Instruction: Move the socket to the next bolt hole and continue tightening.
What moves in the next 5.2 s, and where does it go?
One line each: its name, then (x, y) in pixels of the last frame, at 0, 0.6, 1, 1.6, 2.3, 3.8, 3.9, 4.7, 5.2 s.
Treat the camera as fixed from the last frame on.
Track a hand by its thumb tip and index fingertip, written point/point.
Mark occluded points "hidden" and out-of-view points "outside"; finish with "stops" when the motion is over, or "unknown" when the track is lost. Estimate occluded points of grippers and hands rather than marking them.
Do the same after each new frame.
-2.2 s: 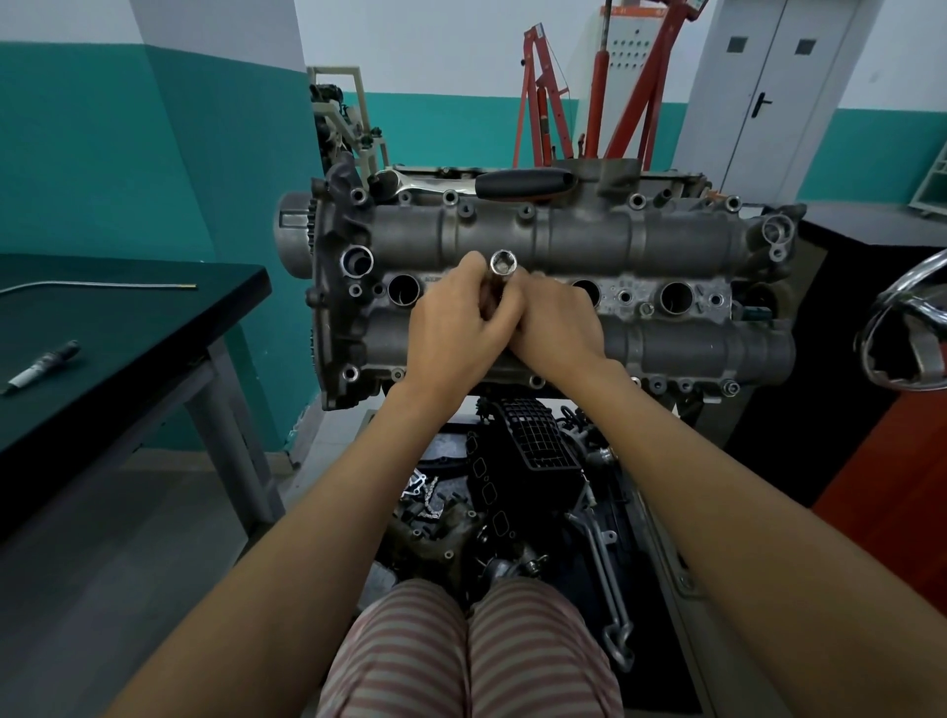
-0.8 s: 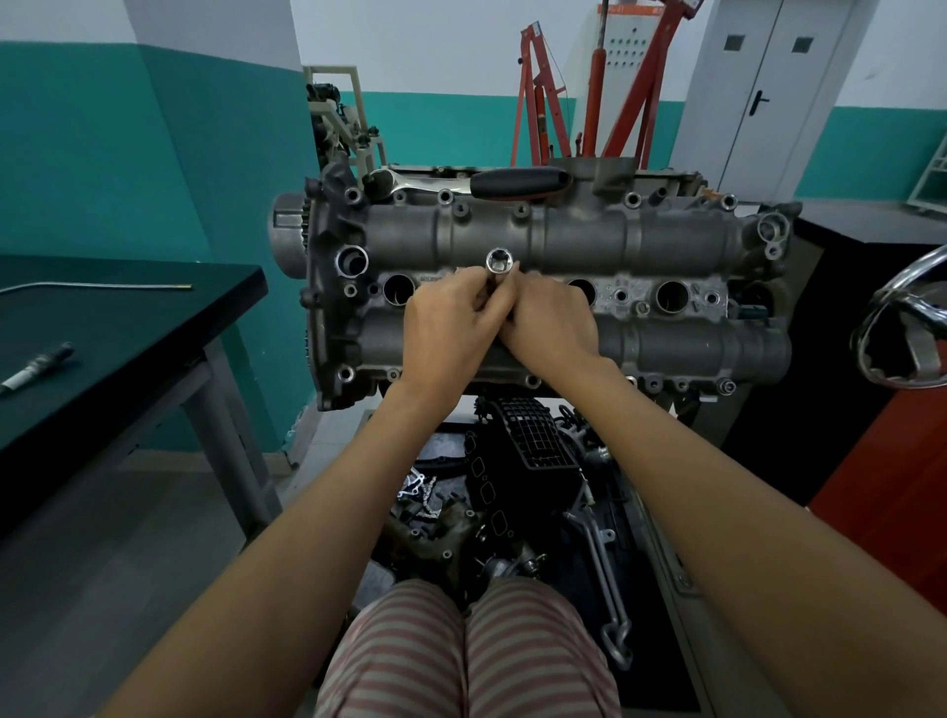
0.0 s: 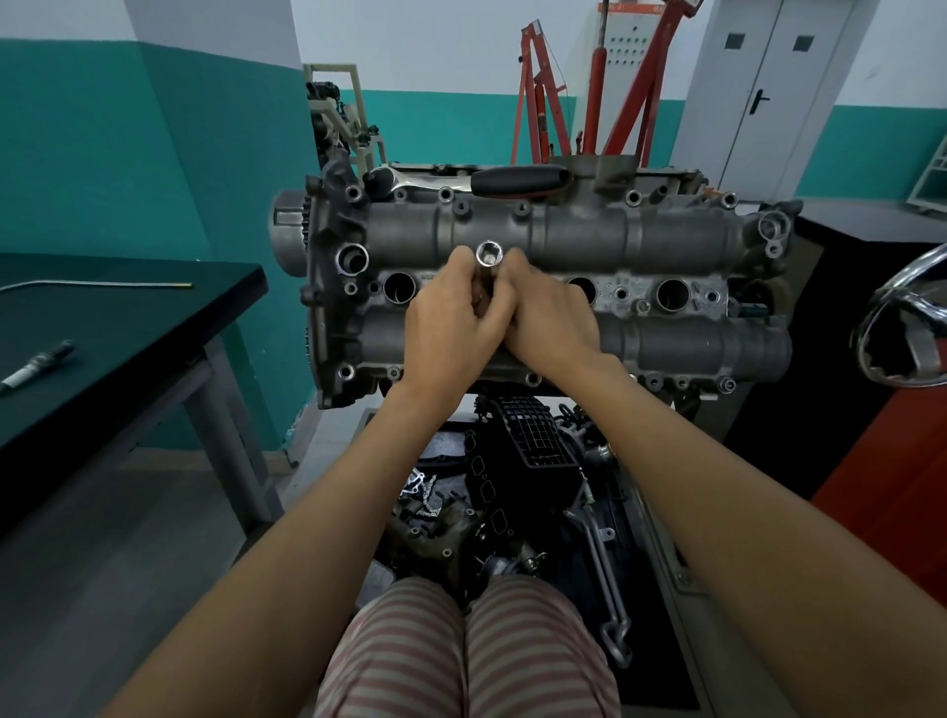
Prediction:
left hand: (502, 268)/(481, 289) (501, 273)/(482, 294) (510, 267)/(482, 299) (512, 267)/(483, 300) (499, 270)/(483, 301) (514, 265)/(479, 314) (508, 269)/(481, 304) stops
right hand: (486, 286)/(503, 283) (488, 286)/(506, 286) (492, 288)/(501, 294) (493, 289)/(503, 290) (486, 285)/(504, 282) (492, 287)/(506, 306) (494, 291)/(503, 295) (485, 284)/(502, 282) (486, 283)/(505, 279)

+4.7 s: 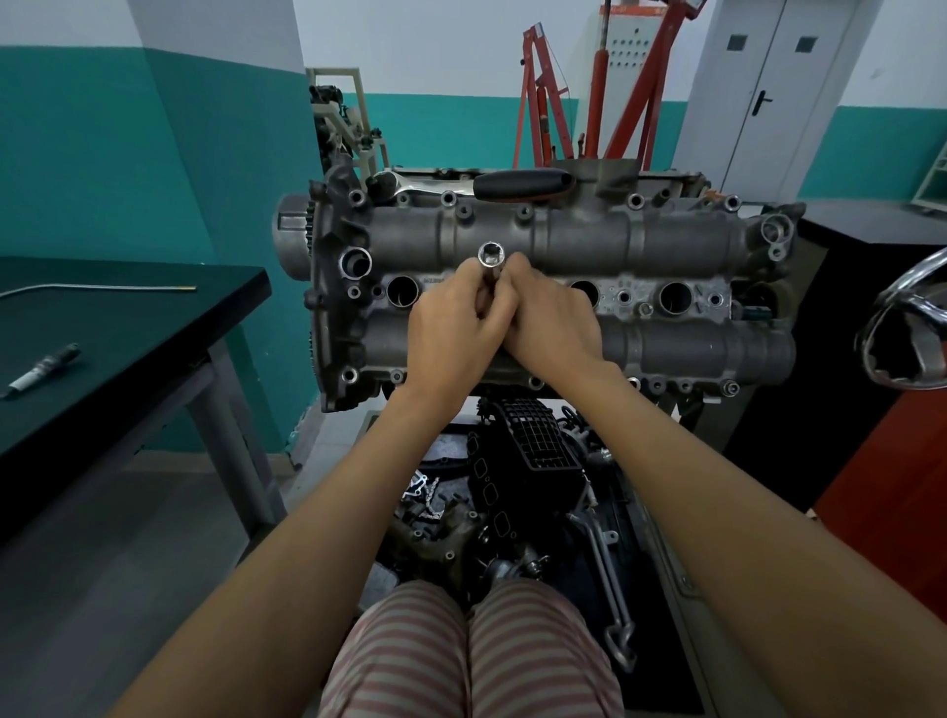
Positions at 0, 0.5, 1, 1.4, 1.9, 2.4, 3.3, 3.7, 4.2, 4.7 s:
right hand: (487, 288)/(505, 285) (489, 287)/(507, 282) (487, 288)/(506, 283) (491, 292)/(505, 297) (492, 292)/(503, 305) (487, 291)/(502, 293) (488, 288)/(508, 281) (493, 291)/(507, 295) (494, 291)/(507, 302) (492, 293)/(508, 309)

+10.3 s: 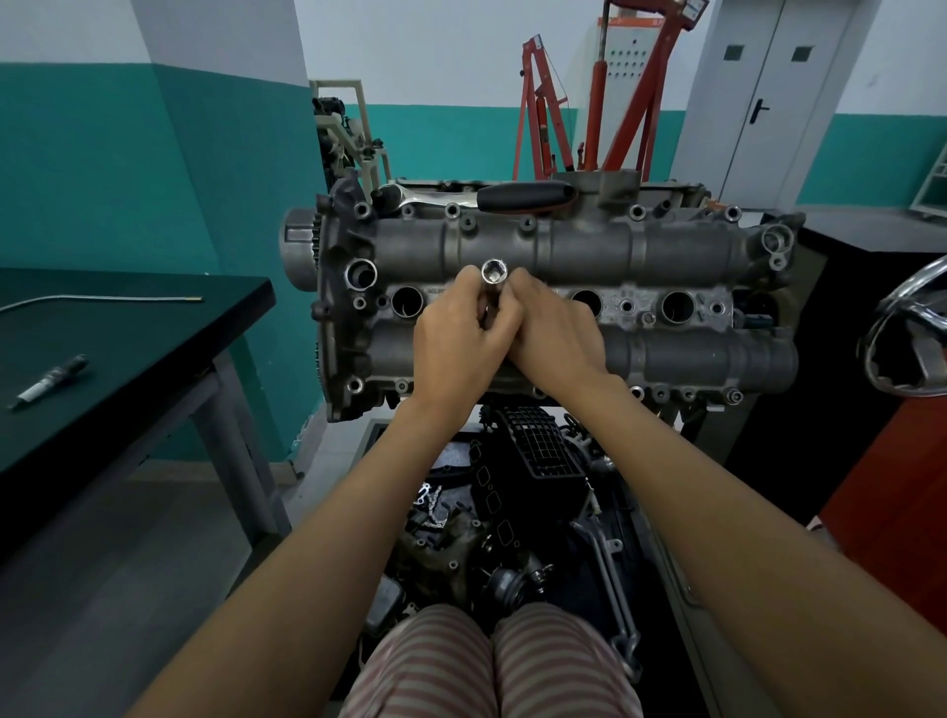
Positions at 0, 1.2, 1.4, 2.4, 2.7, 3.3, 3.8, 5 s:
left hand: (503, 287)/(488, 313) (509, 281)/(491, 320) (517, 278)/(488, 326) (503, 288)/(488, 307) (517, 277)/(491, 323) (517, 275)/(491, 323) (508, 285)/(492, 308) (515, 281)/(488, 321)

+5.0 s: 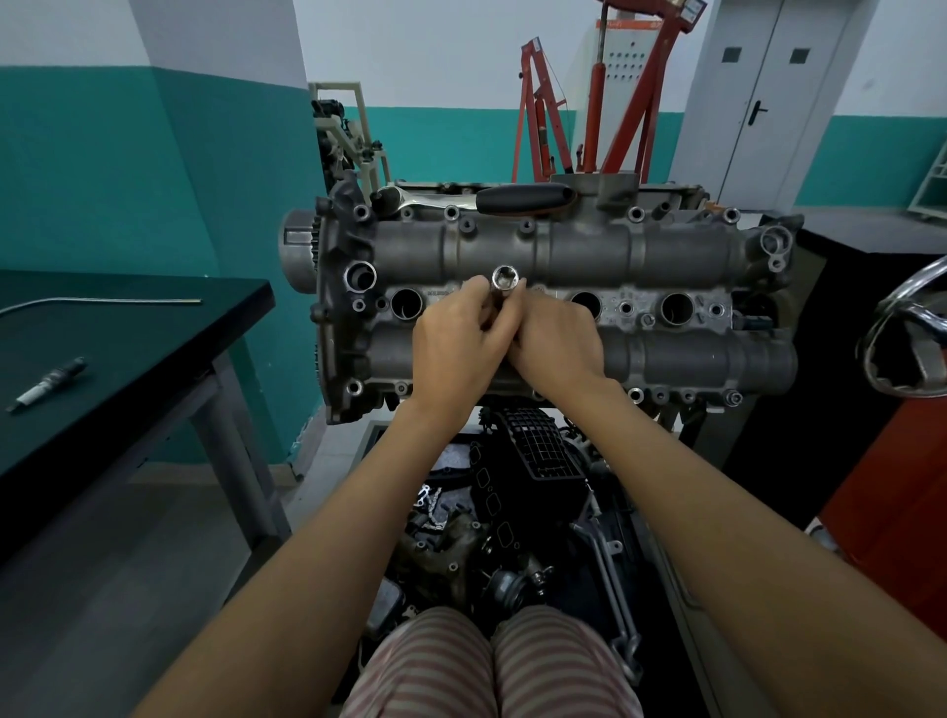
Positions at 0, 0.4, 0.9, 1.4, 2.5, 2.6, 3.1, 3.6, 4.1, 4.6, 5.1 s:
right hand: (498, 304)/(508, 314) (495, 296)/(512, 299) (494, 302)/(504, 299) (489, 300)/(513, 296) (495, 301)/(509, 302) (494, 297)/(513, 299) (498, 303)/(509, 306) (491, 302)/(504, 302) (494, 300)/(510, 299) (497, 301)/(506, 302) (495, 301)/(502, 303)

